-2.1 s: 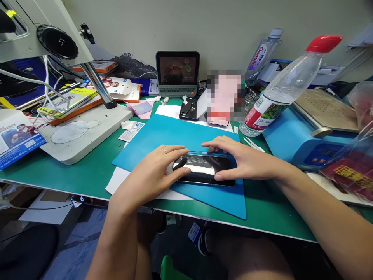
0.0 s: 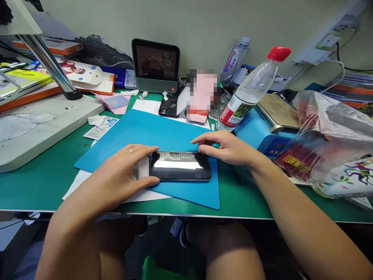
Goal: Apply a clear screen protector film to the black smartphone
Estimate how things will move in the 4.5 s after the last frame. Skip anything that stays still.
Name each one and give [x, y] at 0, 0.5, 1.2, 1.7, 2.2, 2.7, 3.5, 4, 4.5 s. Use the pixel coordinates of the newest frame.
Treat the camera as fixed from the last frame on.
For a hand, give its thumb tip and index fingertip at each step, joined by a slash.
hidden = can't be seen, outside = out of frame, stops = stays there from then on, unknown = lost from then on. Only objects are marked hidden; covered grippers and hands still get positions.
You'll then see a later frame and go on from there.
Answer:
left hand: [160, 175]/[160, 147] [161, 176]/[160, 148] [161, 176]/[161, 149] [161, 176]/[160, 149] [160, 176]/[159, 148] [159, 175]/[160, 149] [159, 176]/[161, 148] [156, 169]/[158, 149] [143, 160]/[141, 166]

